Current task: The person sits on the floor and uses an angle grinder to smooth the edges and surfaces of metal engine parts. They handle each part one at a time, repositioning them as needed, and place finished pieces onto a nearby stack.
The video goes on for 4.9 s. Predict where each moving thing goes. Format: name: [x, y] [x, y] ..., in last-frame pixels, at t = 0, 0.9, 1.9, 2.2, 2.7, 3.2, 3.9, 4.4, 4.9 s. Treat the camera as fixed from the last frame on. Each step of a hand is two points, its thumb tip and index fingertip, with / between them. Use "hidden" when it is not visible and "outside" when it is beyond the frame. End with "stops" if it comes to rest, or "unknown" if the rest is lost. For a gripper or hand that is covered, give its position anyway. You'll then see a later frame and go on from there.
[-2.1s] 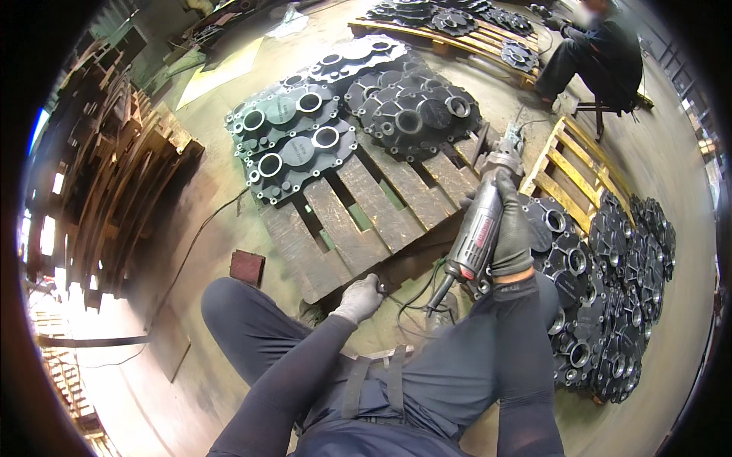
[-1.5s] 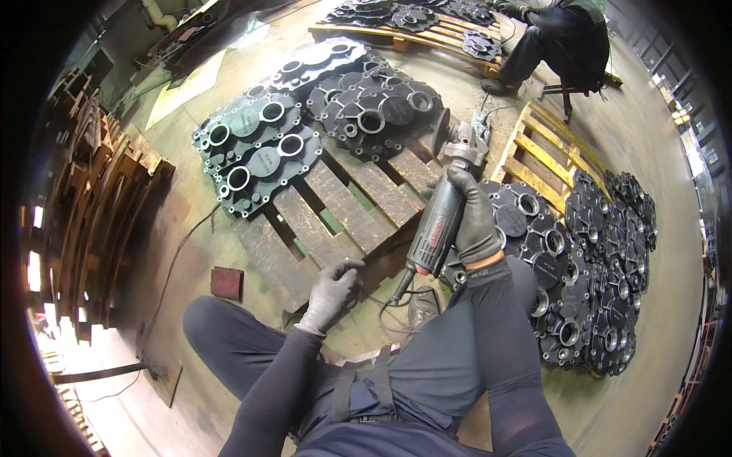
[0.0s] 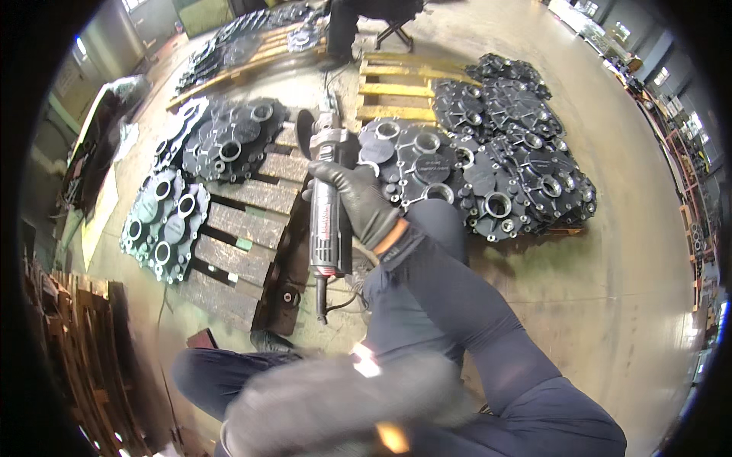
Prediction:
angle grinder: [328, 200] [439, 154] [494, 163] [481, 160] [480, 154] [495, 151] [491, 139] [434, 127] [350, 150]
black metal gearbox cover: [435, 171] [435, 171] [440, 190] [434, 186] [430, 190] [434, 170] [397, 160] [267, 165] [233, 251]
left hand: [364, 452]/[393, 350] [344, 272]/[359, 225] [451, 243]/[455, 228] [460, 234]/[462, 226] [453, 231]/[455, 225] [457, 202]/[449, 192] [440, 139]/[433, 151] [300, 137]/[300, 154] [225, 289]/[232, 286]
right hand: [315, 163]/[311, 169] [449, 112]/[437, 121] [500, 124]/[488, 130] [495, 121]/[482, 127] [498, 118]/[482, 125] [510, 116]/[495, 120] [514, 100]/[500, 94] [444, 83]/[429, 84] [343, 109]/[332, 119]

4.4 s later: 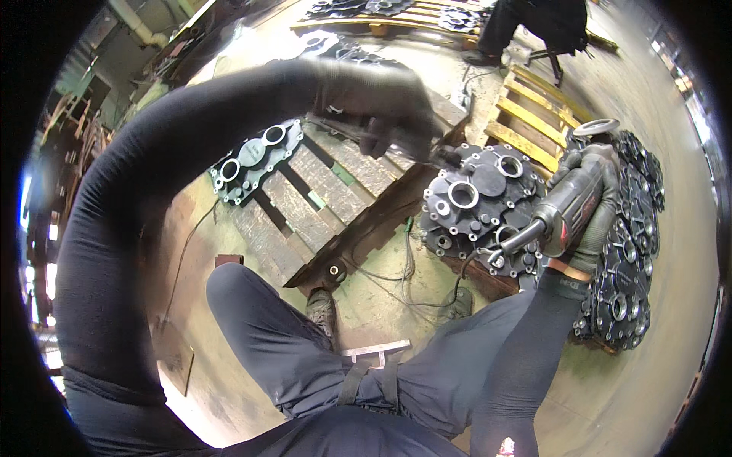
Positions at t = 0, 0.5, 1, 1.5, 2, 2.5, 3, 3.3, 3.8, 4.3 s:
angle grinder: [576, 200] [483, 174] [394, 183] [318, 168] [336, 174] [352, 179] [349, 178] [354, 177] [357, 158] [364, 186]
black metal gearbox cover: [383, 139] [307, 197] [297, 211] stops
left hand: [437, 134]/[428, 150] [281, 231]/[289, 231] [228, 225]/[232, 216] [187, 257]/[193, 242] [349, 213]/[345, 192] [365, 205]/[357, 214] [364, 230]/[367, 230] [386, 274]/[388, 275] [365, 250]/[371, 249] [370, 272]/[371, 273]
right hand: [611, 164]/[594, 149] [498, 126]/[479, 127] [386, 134]/[387, 143] [302, 130]/[300, 134] [326, 143]/[332, 160] [340, 155]/[346, 170] [343, 178]/[355, 177] [336, 187]/[351, 171] [337, 156]/[349, 151] [357, 179]/[368, 173]

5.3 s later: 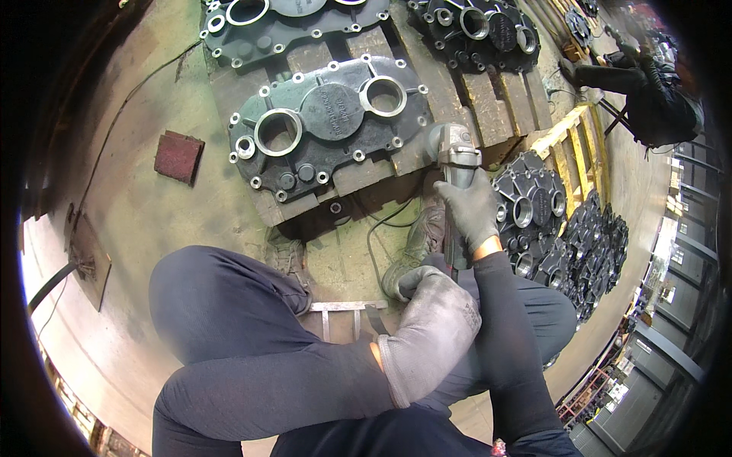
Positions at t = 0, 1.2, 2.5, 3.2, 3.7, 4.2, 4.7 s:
angle grinder: [457, 192] [453, 177] [481, 169] [472, 167] [480, 164] [492, 162] [483, 137]
left hand: [431, 320]/[428, 316] [435, 310]/[431, 308] stops
right hand: [439, 184]/[464, 180] [436, 171]/[462, 161] [469, 171]/[482, 148] [461, 168]/[473, 141] [473, 167]/[484, 134] [484, 162]/[494, 135] [470, 137]/[483, 120]

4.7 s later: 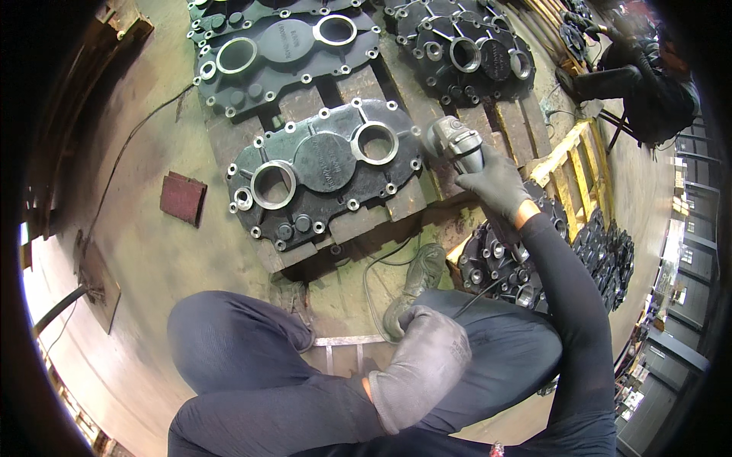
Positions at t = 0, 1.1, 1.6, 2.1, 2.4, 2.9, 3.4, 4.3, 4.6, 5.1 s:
angle grinder: [478, 177] [478, 172] [439, 251] [405, 260] [401, 254] [410, 268] [437, 256] [432, 243] [442, 251] [398, 284]
left hand: [426, 355]/[426, 350] [423, 353]/[421, 347] [470, 368]/[473, 358] [464, 374]/[466, 366] [451, 382]/[448, 379] [435, 379]/[430, 374] outside/[349, 452] outside outside/[356, 455] unknown
right hand: [464, 179]/[478, 158] [464, 172]/[478, 152] [424, 261]/[438, 235] [388, 271]/[406, 246] [382, 266]/[400, 240] [393, 278]/[412, 251] [420, 255]/[437, 236] [413, 249]/[434, 229] [424, 257]/[445, 238] [377, 292]/[394, 263]

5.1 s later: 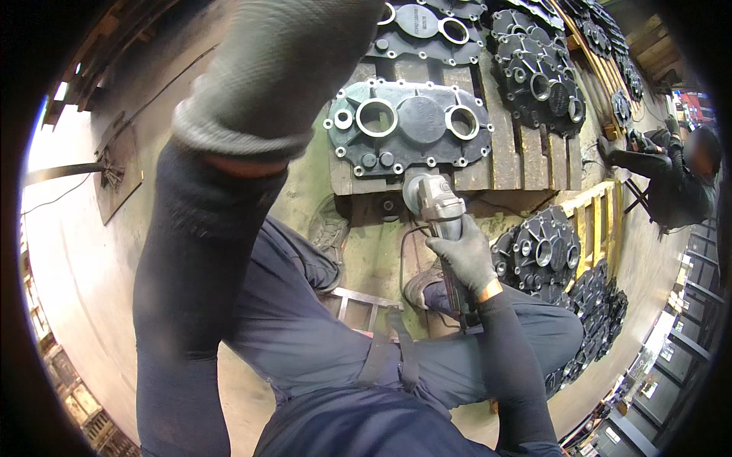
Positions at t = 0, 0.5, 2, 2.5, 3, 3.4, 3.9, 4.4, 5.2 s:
angle grinder: [450, 238] [431, 231] [387, 229] [379, 233] [361, 213] [362, 212] [358, 215] [338, 186] [326, 181]
right hand: [431, 238]/[449, 221] [416, 233]/[436, 215] [370, 236]/[386, 209] [366, 243]/[380, 212] [344, 218]/[363, 194] [346, 218]/[366, 193] [342, 222]/[361, 196] [322, 189]/[343, 171] [312, 179]/[335, 167]

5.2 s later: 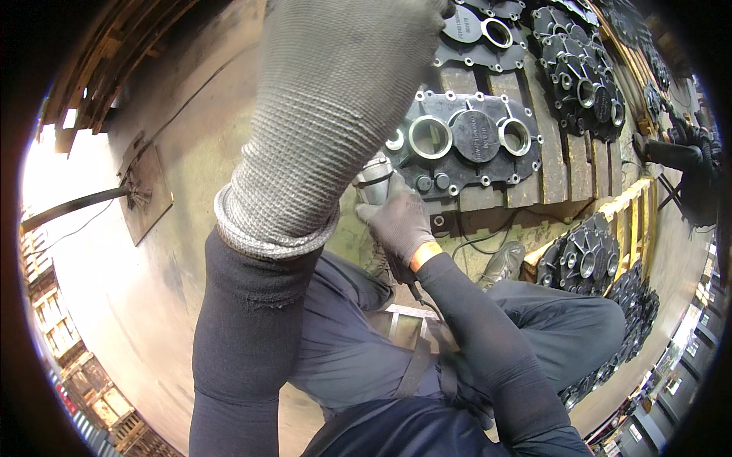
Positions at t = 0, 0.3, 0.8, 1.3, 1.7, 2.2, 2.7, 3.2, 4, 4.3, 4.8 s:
angle grinder: [380, 206] [380, 203] [379, 212] [384, 215] [523, 244] [626, 279] [636, 285] [623, 278] [619, 281] [609, 276] [604, 263]
cigarette: hidden hidden hidden outside outside [472, 86] [598, 446] [572, 400] [306, 93] hidden hidden
left hand: outside outside outside outside [467, 4]/outside [474, 106]/[481, 72] [562, 455]/[610, 449] outside [304, 138]/[314, 83] [278, 173]/[280, 169] [303, 203]/[306, 203]
right hand: [366, 205]/[388, 189] [366, 201]/[387, 185] [363, 216]/[383, 195] [369, 222]/[393, 193] [512, 230]/[522, 198] [661, 259]/[641, 239] [671, 275]/[655, 249] [652, 261]/[633, 243] [644, 257]/[625, 245] [633, 245]/[615, 235] [619, 239]/[605, 230]

